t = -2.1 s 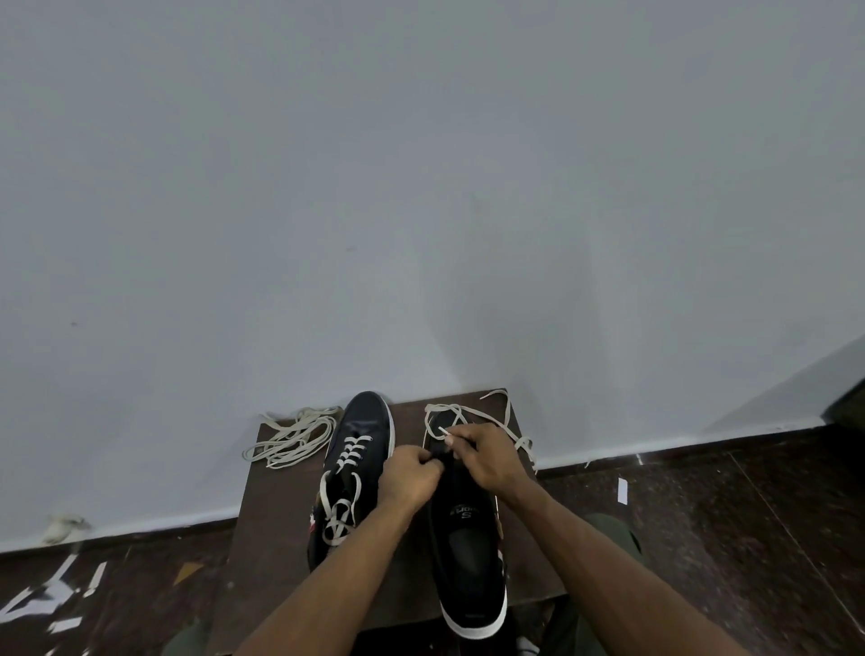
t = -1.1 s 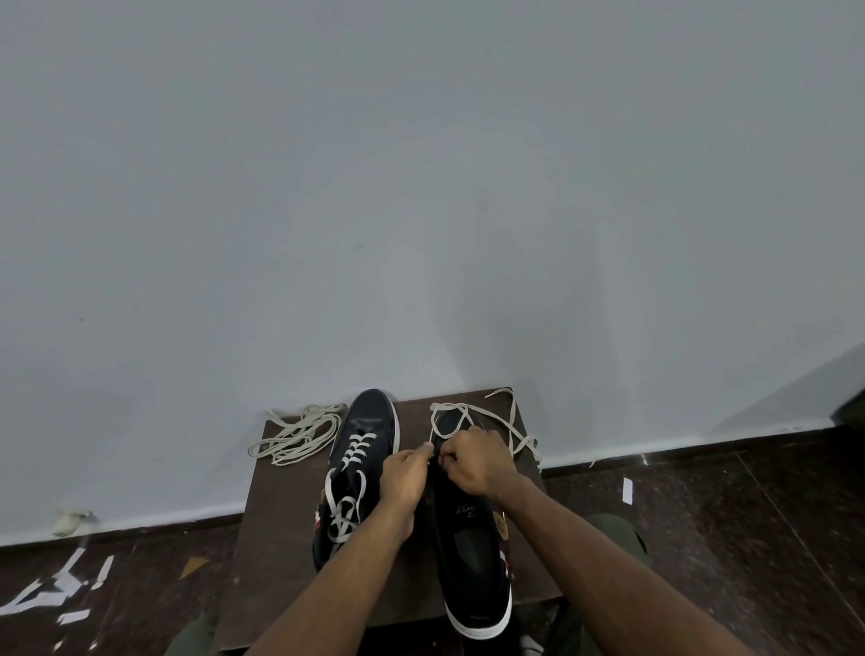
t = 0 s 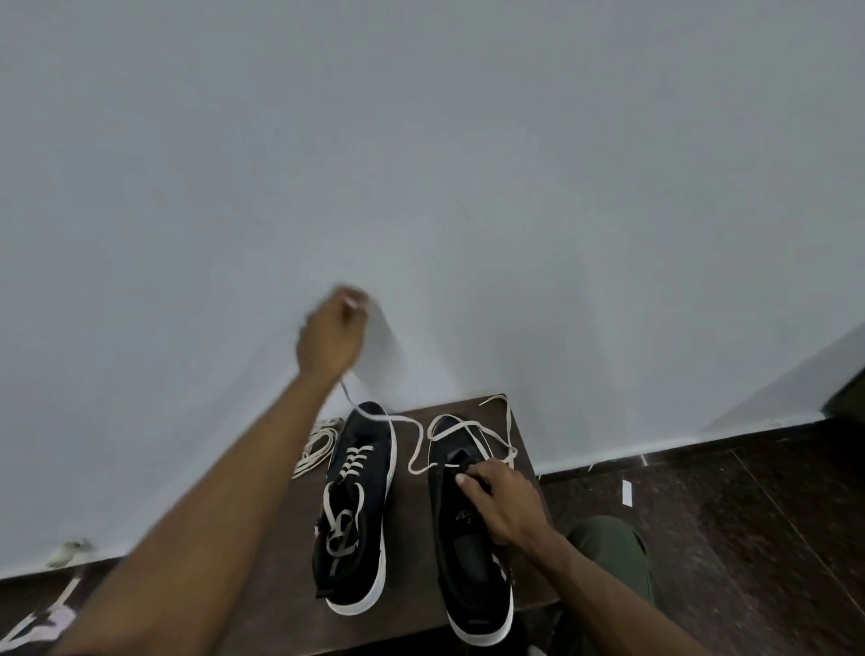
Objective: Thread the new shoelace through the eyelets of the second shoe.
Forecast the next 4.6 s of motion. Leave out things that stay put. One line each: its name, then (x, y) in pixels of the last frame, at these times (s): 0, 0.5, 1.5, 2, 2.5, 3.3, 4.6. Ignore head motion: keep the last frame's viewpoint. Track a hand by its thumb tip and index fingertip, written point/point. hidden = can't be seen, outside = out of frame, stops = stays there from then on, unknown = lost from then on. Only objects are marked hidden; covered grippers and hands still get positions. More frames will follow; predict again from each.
white shoelace: (432, 433) (462, 430) (444, 446) (443, 396) (474, 461) (491, 442) (460, 443)
left hand: (357, 307)/(363, 299) (418, 450)/(422, 455) (340, 275)/(350, 269) (391, 246)/(403, 230) (424, 461)/(431, 454) (463, 415)/(461, 406) (420, 425)/(416, 437)
right hand: (460, 475)/(462, 480) (470, 487)/(467, 486) (524, 382)/(520, 358) (476, 252)/(466, 238) (514, 329)/(502, 321) (487, 361)/(477, 356) (501, 420)/(491, 402)

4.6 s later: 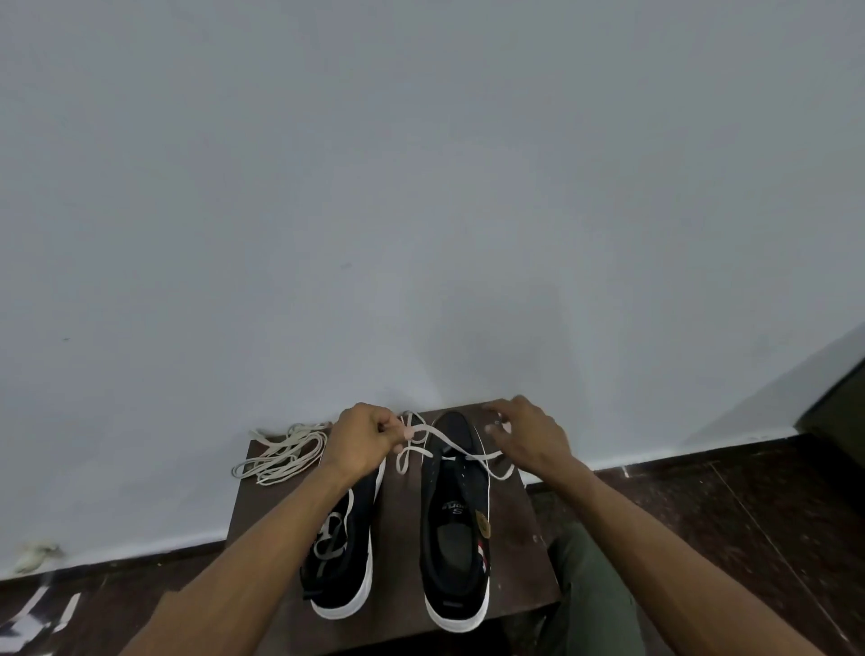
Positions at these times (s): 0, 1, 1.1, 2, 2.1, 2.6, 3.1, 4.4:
white shoelace: (450, 446) (436, 458) (432, 459) (439, 462) (433, 459) (421, 465) (421, 457) (418, 456)
left hand: (412, 428)/(407, 439) (423, 473)/(434, 469) (421, 475)/(432, 472) (421, 452)/(429, 459) (396, 399)/(410, 397) (407, 408)/(415, 404) (392, 390)/(404, 402) (425, 348)/(424, 363)
right hand: (490, 425)/(481, 407) (444, 465)/(441, 470) (440, 467)/(436, 473) (444, 478)/(445, 462) (446, 498)/(448, 473) (460, 497)/(465, 485) (461, 497)/(464, 488) (438, 444)/(438, 437)

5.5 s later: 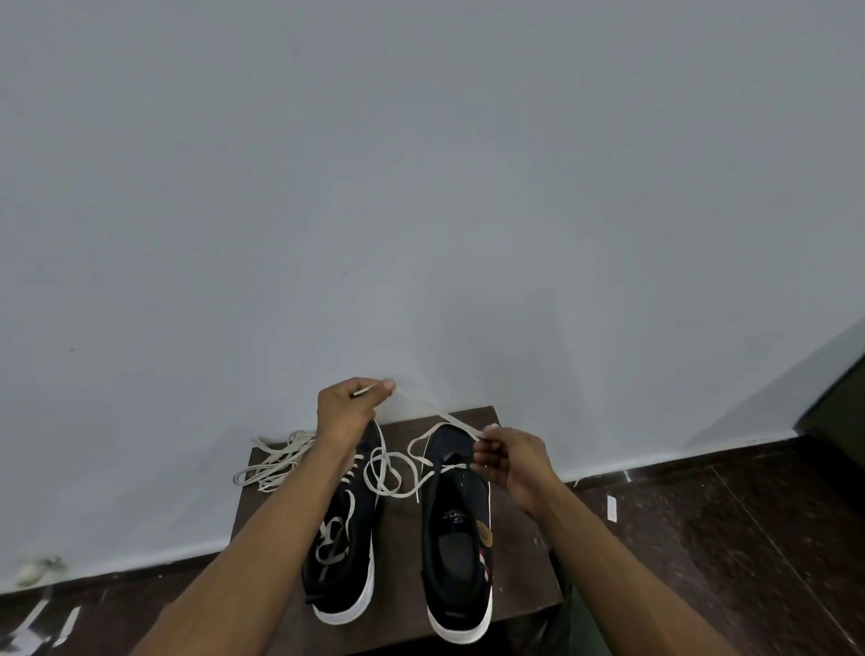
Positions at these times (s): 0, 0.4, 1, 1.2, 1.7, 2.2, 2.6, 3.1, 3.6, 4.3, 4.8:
white shoelace: (422, 457) (422, 457) (450, 450) (454, 450) (454, 450) (462, 464) (443, 465) (460, 461) (446, 466) stops
left hand: (394, 382)/(388, 389) (413, 382)/(416, 381) (459, 465)/(461, 472) (461, 465)/(463, 473) (458, 466)/(461, 474) (433, 467)/(431, 471) (428, 467)/(427, 491) (425, 469)/(421, 495) (420, 473)/(433, 488) (420, 469)/(422, 486) (429, 468)/(430, 485)
right hand: (481, 434)/(480, 438) (443, 495)/(452, 481) (480, 494)/(469, 485) (478, 492)/(469, 486) (475, 476)/(467, 478) (565, 318)/(563, 314) (468, 477)/(467, 480) (513, 368)/(511, 368) (473, 480)/(464, 469) (478, 471)/(475, 471) (476, 470)/(473, 477)

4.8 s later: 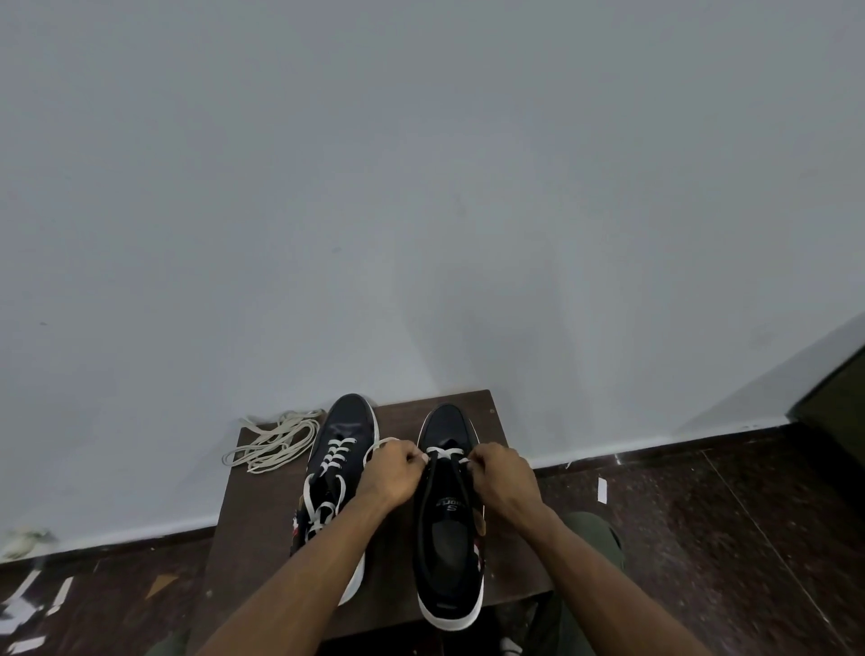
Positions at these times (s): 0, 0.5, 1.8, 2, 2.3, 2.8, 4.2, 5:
white shoelace: (445, 453) (447, 454) (435, 448) (434, 452) (431, 449) (441, 452) (419, 459) (422, 463)
left hand: (423, 454)/(423, 471) (418, 472)/(423, 472) (343, 405)/(346, 412) (396, 437)/(403, 443) (426, 436)/(436, 399) (437, 478)/(439, 467) (375, 402)/(384, 401) (406, 416)/(417, 429)
right hand: (471, 457)/(468, 463) (471, 460)/(472, 462) (534, 422)/(524, 435) (495, 429)/(499, 427) (438, 443)/(427, 441) (451, 456)/(443, 456) (456, 488)/(470, 483) (464, 483)/(478, 493)

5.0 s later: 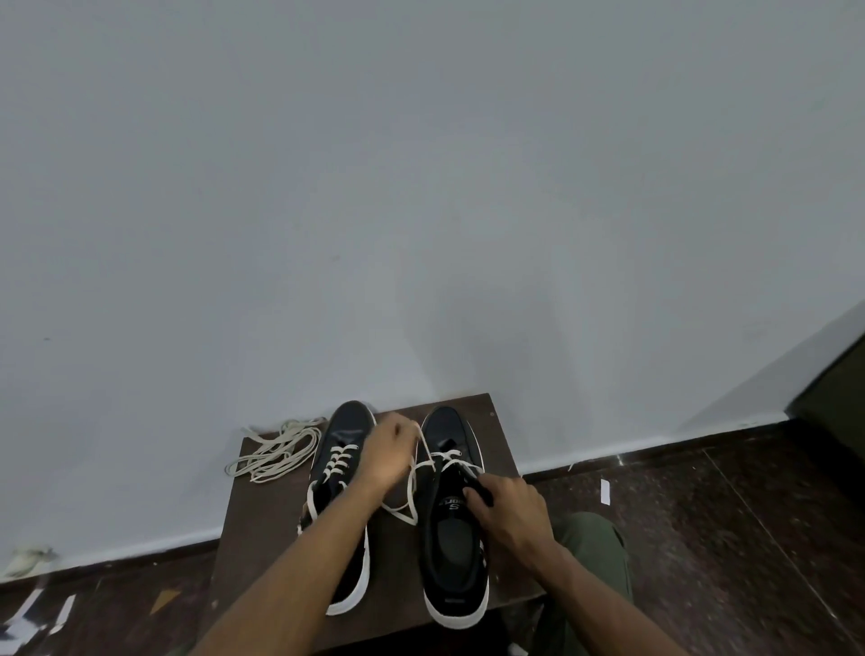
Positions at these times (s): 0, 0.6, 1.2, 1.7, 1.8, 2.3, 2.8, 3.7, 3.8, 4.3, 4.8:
white shoelace: (423, 467) (407, 473) (403, 468) (414, 457) (432, 457) (437, 451) (435, 454) (459, 457) (459, 456) (457, 457) (447, 460)
left hand: (406, 420)/(418, 433) (397, 419)/(391, 439) (416, 415)/(418, 426) (425, 391)/(442, 396) (433, 421)/(449, 432) (345, 416)/(337, 433) (320, 327)/(320, 327) (449, 467)/(455, 468) (448, 467)/(454, 470) (449, 468)/(439, 450) (434, 465)/(434, 485)
right hand: (465, 486)/(480, 495) (467, 485)/(480, 493) (448, 475)/(460, 464) (427, 427)/(421, 442) (452, 398)/(440, 415) (533, 389)/(523, 396) (474, 435)/(469, 458) (472, 486)/(461, 478) (467, 484)/(460, 478) (490, 418)/(489, 420) (468, 475)/(463, 473)

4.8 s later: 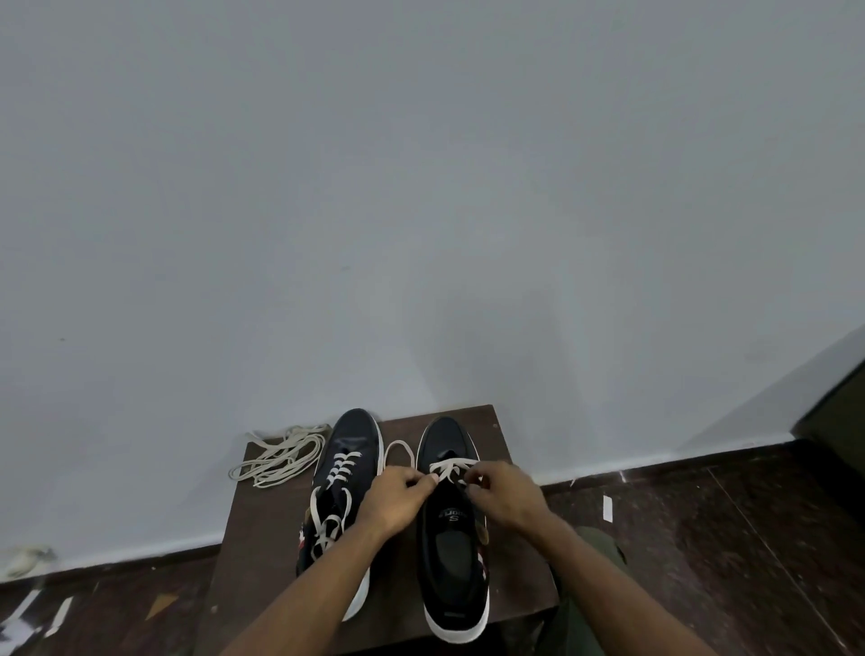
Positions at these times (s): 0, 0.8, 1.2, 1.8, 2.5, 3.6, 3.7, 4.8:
left hand: (437, 475)/(436, 494) (428, 475)/(414, 505) (429, 485)/(435, 487) (413, 477)/(427, 475) (415, 495)/(412, 492) (444, 511)/(443, 498) (441, 508)/(443, 496) (386, 456)/(390, 465)
right hand: (471, 486)/(465, 484) (470, 459)/(465, 461) (466, 480)/(463, 487) (480, 462)/(487, 467) (481, 466)/(484, 481) (490, 526)/(492, 518) (484, 504)/(492, 516) (526, 444)/(529, 450)

